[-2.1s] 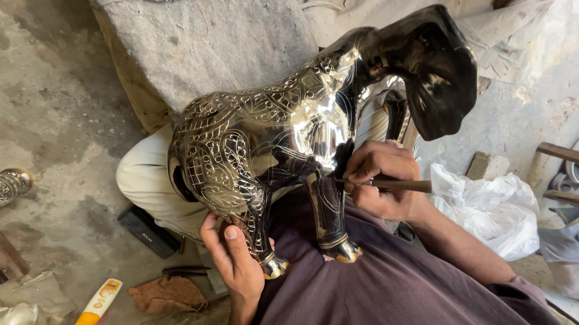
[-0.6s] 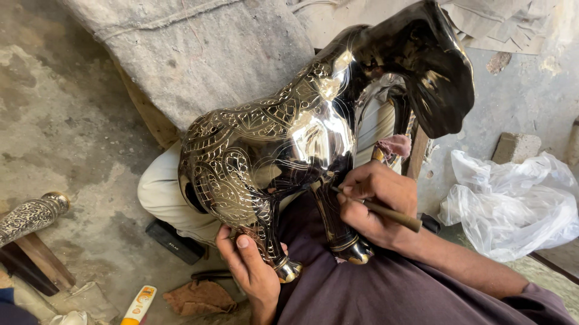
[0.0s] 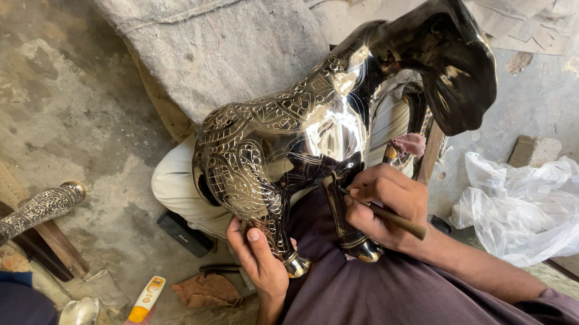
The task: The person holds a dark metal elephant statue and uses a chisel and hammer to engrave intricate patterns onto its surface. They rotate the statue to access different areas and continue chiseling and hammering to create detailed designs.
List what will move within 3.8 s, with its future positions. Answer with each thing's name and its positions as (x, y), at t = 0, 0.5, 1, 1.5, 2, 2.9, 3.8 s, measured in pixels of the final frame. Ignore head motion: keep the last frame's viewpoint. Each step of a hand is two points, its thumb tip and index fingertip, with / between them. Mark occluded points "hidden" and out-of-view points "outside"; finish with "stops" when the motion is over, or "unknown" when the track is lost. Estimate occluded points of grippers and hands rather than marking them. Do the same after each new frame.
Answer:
metal engraving chisel: (384, 213) (396, 197) (393, 204) (400, 192) (398, 188) (407, 185) (400, 160)
left hand: (252, 228)/(249, 210) (250, 228)/(248, 210) (251, 229)/(246, 212) (252, 229)/(246, 211) (250, 229)/(245, 211) (252, 232)/(247, 214) (282, 224)/(289, 221)
right hand: (355, 197)/(365, 196) (366, 184)/(373, 181) (358, 191)/(371, 192) (364, 187)/(371, 185) (362, 189)/(374, 184) (374, 194)/(379, 192) (364, 142)/(375, 141)

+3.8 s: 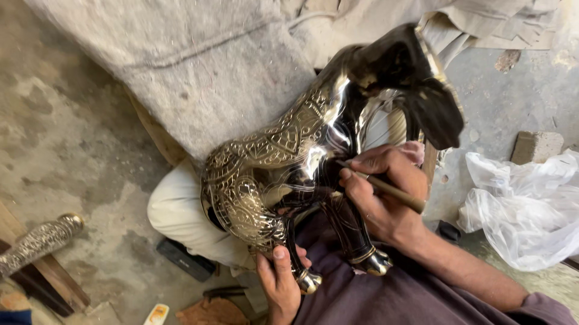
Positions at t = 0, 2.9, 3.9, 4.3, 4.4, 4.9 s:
dark engraved metal elephant statue: (308, 152) (233, 115) (298, 152) (306, 154) (306, 154) (297, 154)
metal engraving chisel: (384, 186) (465, 115) (460, 146) (466, 203) (447, 238) (393, 206)
left hand: (278, 247)/(285, 243) outside/(171, 319) (317, 309)/(288, 290) (282, 271)/(253, 267) (282, 266)/(252, 262) (293, 261)/(286, 244)
right hand: (348, 170)/(359, 169) (450, 119)/(439, 121) (436, 149)/(435, 149) (452, 197)/(443, 182) (426, 224)/(412, 210) (361, 196)/(361, 178)

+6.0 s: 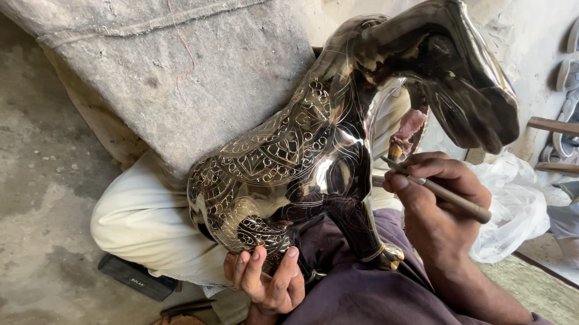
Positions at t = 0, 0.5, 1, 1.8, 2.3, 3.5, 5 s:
metal engraving chisel: (437, 189) (392, 192) (389, 196) (388, 197) (389, 200) (389, 225) (414, 174)
right hand: (406, 180)/(414, 177) (361, 181)/(374, 174) (359, 175)/(374, 173) (350, 183)/(368, 180) (349, 196)/(367, 189) (349, 217)/(366, 212) (373, 170)/(383, 161)

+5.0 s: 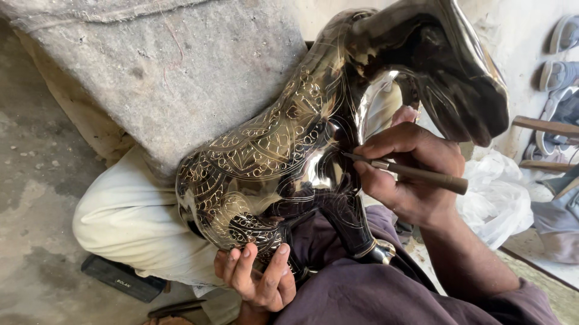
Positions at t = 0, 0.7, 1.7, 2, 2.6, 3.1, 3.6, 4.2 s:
metal engraving chisel: (405, 171) (397, 160) (406, 175) (408, 186) (404, 199) (399, 207) (390, 223) (384, 236)
right hand: (364, 166)/(375, 158) (350, 160)/(364, 155) (367, 166)/(375, 166) (370, 173)/(378, 173) (368, 183)/(377, 184) (361, 192)/(374, 191) (355, 201)/(366, 205) (351, 209)/(364, 214)

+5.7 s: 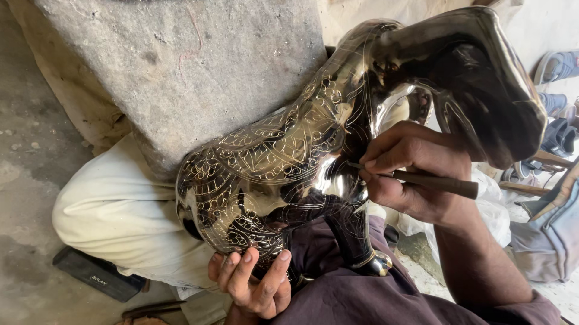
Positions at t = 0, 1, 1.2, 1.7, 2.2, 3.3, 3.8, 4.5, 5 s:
metal engraving chisel: (414, 178) (418, 177) (418, 186) (418, 189) (418, 200) (415, 204) (407, 219) (400, 232) (400, 235)
right hand: (367, 179)/(378, 169) (371, 176)/(384, 172) (372, 179)/(383, 177) (375, 182)/(386, 182) (380, 185)/(386, 186) (380, 183)/(385, 185) (368, 195)/(380, 200) (360, 206)/(373, 210) (361, 211)/(374, 215)

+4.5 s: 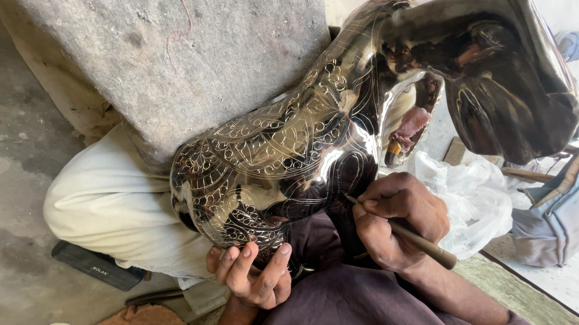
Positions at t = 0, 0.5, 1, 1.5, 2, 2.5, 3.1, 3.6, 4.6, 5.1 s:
metal engraving chisel: (403, 231) (403, 234) (405, 193) (399, 192) (402, 194) (403, 200) (405, 214) (400, 230) (418, 234) (420, 197)
left hand: (283, 265)/(289, 247) (283, 267)/(289, 247) (281, 265)/(287, 244) (282, 266)/(288, 244) (281, 265)/(288, 245) (282, 264)/(289, 245) (283, 266)/(289, 246) (284, 268)/(290, 247) (282, 266)/(289, 244) (280, 265)/(274, 249)
right hand: (360, 203)/(375, 207) (362, 207)/(375, 212) (370, 164)/(382, 165) (359, 166)/(374, 166) (355, 182)/(372, 175) (356, 194)/(371, 187) (358, 206)/(372, 202) (356, 217)/(371, 213) (368, 226)/(382, 221) (370, 186)/(383, 174)

